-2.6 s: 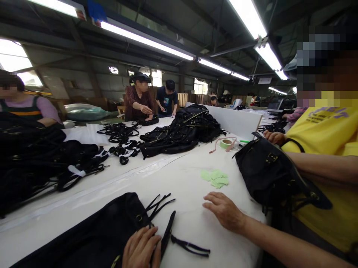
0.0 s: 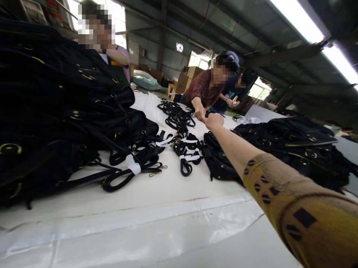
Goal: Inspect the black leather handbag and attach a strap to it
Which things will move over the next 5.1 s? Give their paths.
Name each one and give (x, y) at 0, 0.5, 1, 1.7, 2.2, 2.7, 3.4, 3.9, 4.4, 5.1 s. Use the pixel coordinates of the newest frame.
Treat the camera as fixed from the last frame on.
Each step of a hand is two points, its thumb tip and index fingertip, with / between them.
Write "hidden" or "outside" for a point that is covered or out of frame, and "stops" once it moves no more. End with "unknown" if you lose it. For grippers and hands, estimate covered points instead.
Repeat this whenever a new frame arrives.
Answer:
right hand: (205, 118)/(210, 119) (232, 150)/(231, 149) unknown

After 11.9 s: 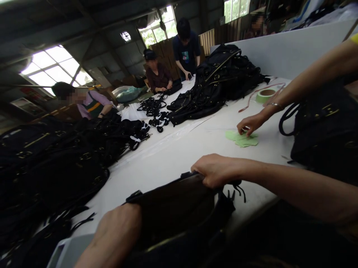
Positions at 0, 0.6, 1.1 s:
black leather handbag: (173, 222) (174, 228) (173, 248)
left hand: (133, 212)/(137, 221) (154, 212)/(166, 199) (166, 224)/(168, 225)
right hand: (208, 181)/(202, 182) (202, 179)/(194, 180) (177, 218)/(176, 216)

